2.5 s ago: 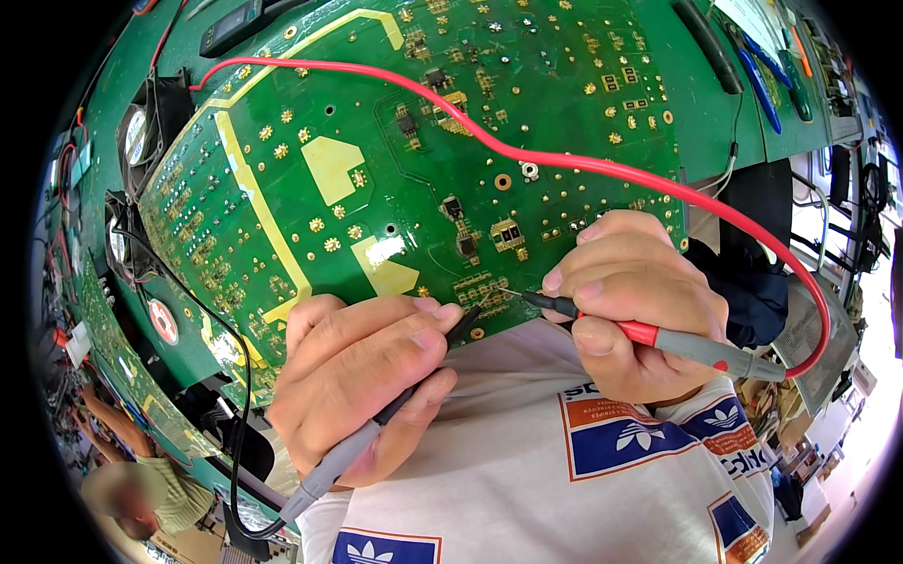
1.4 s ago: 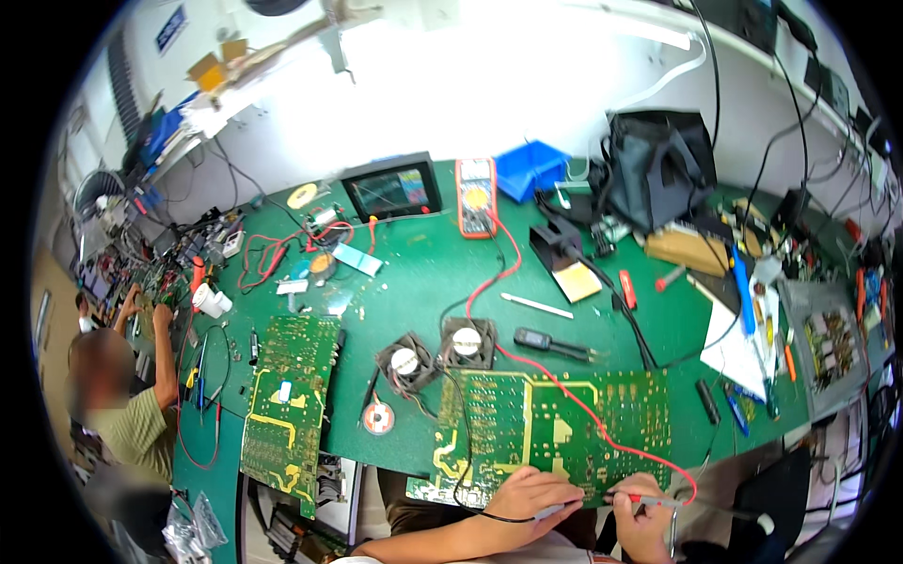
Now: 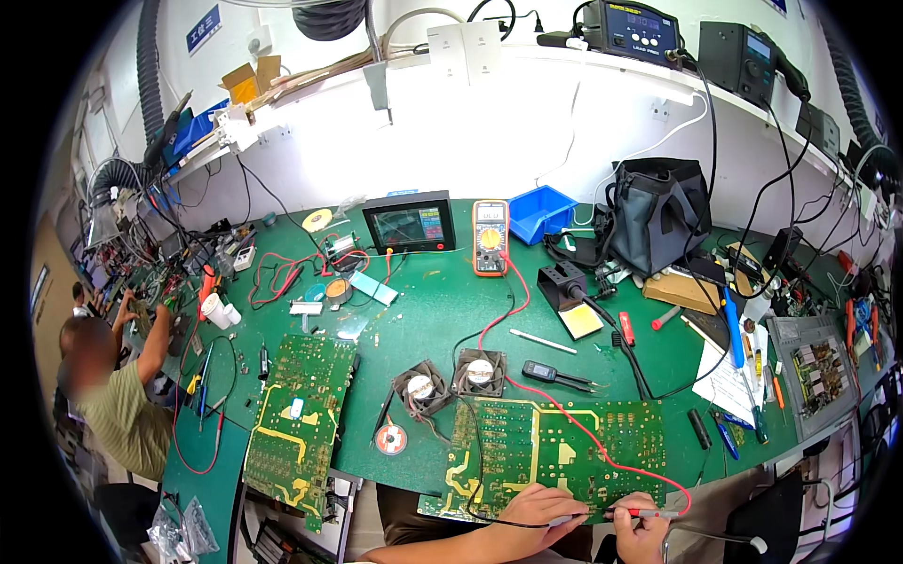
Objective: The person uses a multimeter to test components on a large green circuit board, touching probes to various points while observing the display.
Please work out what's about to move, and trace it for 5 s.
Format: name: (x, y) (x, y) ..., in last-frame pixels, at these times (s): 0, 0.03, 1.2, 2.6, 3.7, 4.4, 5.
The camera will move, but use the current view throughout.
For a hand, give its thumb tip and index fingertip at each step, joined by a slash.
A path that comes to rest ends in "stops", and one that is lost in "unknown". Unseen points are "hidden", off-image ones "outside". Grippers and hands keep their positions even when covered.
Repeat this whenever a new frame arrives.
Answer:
black and grey multimeter probe: (570, 517) (570, 518) (569, 518) (562, 523) (567, 516) (556, 526) (543, 527)

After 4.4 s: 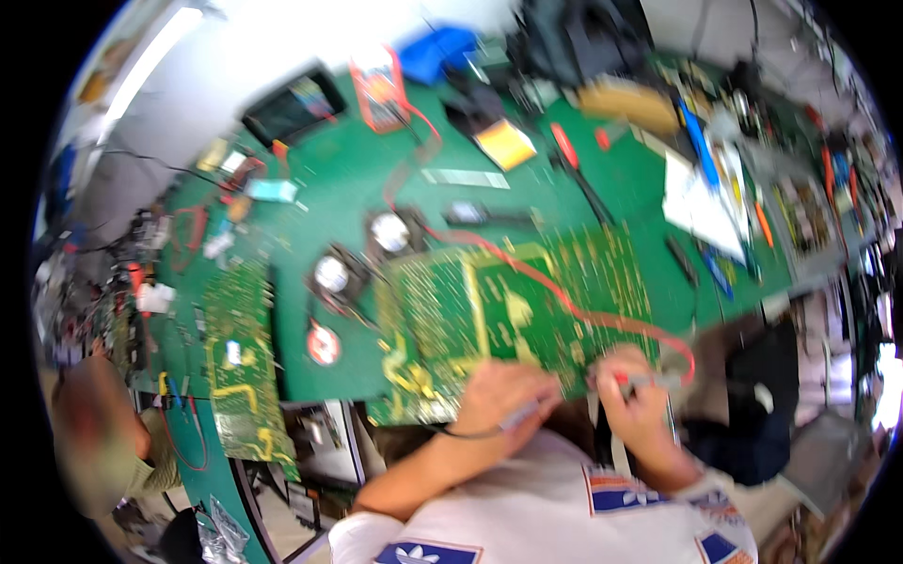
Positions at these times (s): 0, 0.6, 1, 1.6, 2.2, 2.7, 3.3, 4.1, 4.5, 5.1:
black and grey multimeter probe: (529, 407) (508, 417) (504, 422) (511, 418) (526, 423) (552, 398) (532, 389) stops
left hand: (547, 398)/(552, 384) (542, 409)/(541, 385) (538, 415)/(540, 388) (544, 412)/(542, 385) (549, 407)/(555, 391) (562, 399)/(565, 382) (552, 396)/(555, 381) stops
right hand: (594, 375)/(598, 371) (594, 389)/(603, 377) (600, 387)/(603, 375) (598, 390)/(602, 378) (601, 385)/(602, 377) (607, 367)/(609, 368) (619, 363)/(617, 364) stops

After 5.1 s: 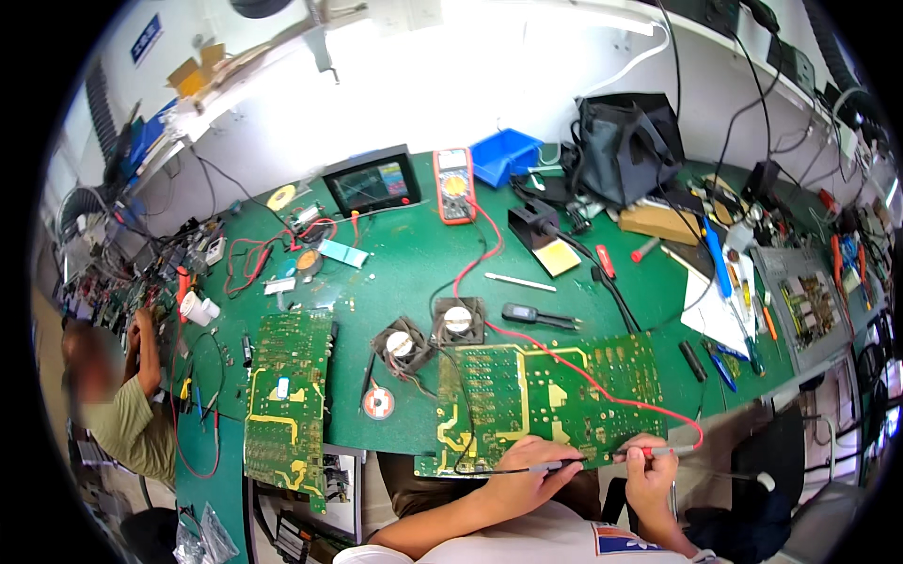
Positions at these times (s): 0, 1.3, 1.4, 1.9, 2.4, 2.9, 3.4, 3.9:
red and grey multimeter probe: (646, 451) (646, 464) (646, 464) (646, 466) (647, 465) (641, 476) (650, 456) (647, 458)
black and grey multimeter probe: (557, 464) (535, 483) (535, 485) (539, 488) (547, 482) (539, 500) (577, 465) (574, 466)
left hand: (573, 467)/(576, 454) (558, 482)/(567, 459) (558, 484)/(568, 460) (560, 486)/(571, 459) (573, 479)/(573, 459) (566, 485)/(575, 466) (585, 471)/(589, 456) (585, 471)/(588, 456)
right hand: (630, 447)/(630, 449) (608, 463)/(618, 454) (608, 463)/(618, 454) (611, 464)/(619, 457) (610, 464)/(620, 456) (613, 469)/(614, 462) (621, 457)/(622, 451) (620, 458)/(621, 452)

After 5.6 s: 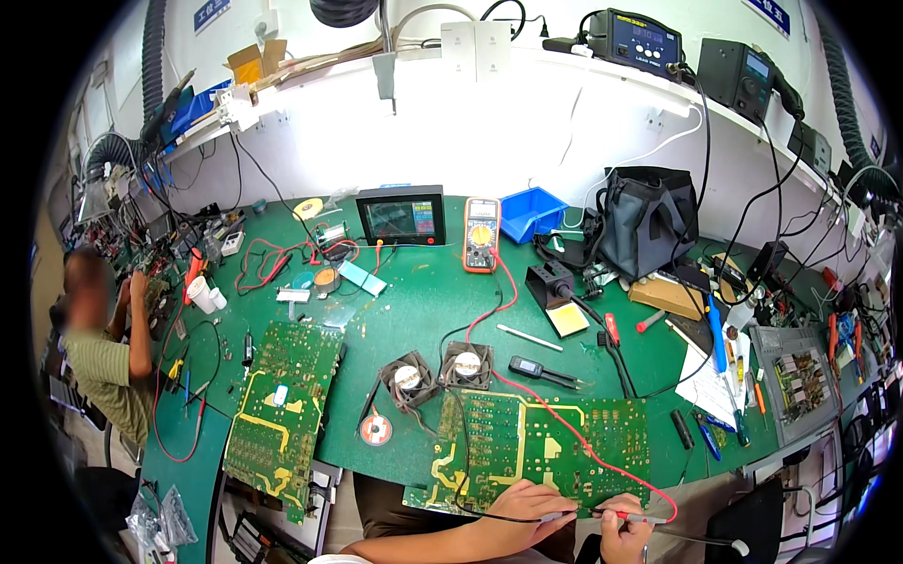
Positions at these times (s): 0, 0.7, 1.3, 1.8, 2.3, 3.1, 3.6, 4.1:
black and grey multimeter probe: (560, 515) (560, 516) (559, 516) (559, 516) (560, 516) (535, 529) (523, 523) (524, 523)
left hand: (570, 520)/(576, 505) (569, 521)/(574, 507) (568, 521)/(574, 507) (569, 521)/(574, 507) (568, 522)/(574, 507) (559, 524)/(566, 512) (545, 525)/(559, 503) (544, 525)/(559, 502)

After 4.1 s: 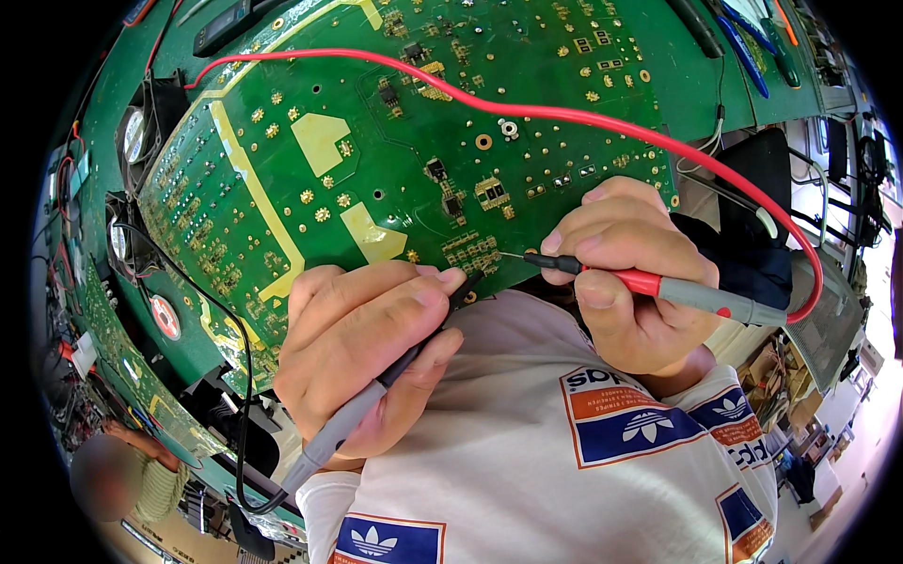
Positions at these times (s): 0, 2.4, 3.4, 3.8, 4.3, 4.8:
red and grey multimeter probe: hidden (628, 214) (628, 224) (459, 437) (206, 494) hidden
black and grey multimeter probe: (381, 384) (469, 280) (435, 285) (317, 476) (143, 499) hidden
left hand: (446, 326)/(433, 289) (498, 279)/(492, 252) (471, 275)/(468, 260) (365, 480)/(370, 446) (139, 492)/(168, 469) unknown

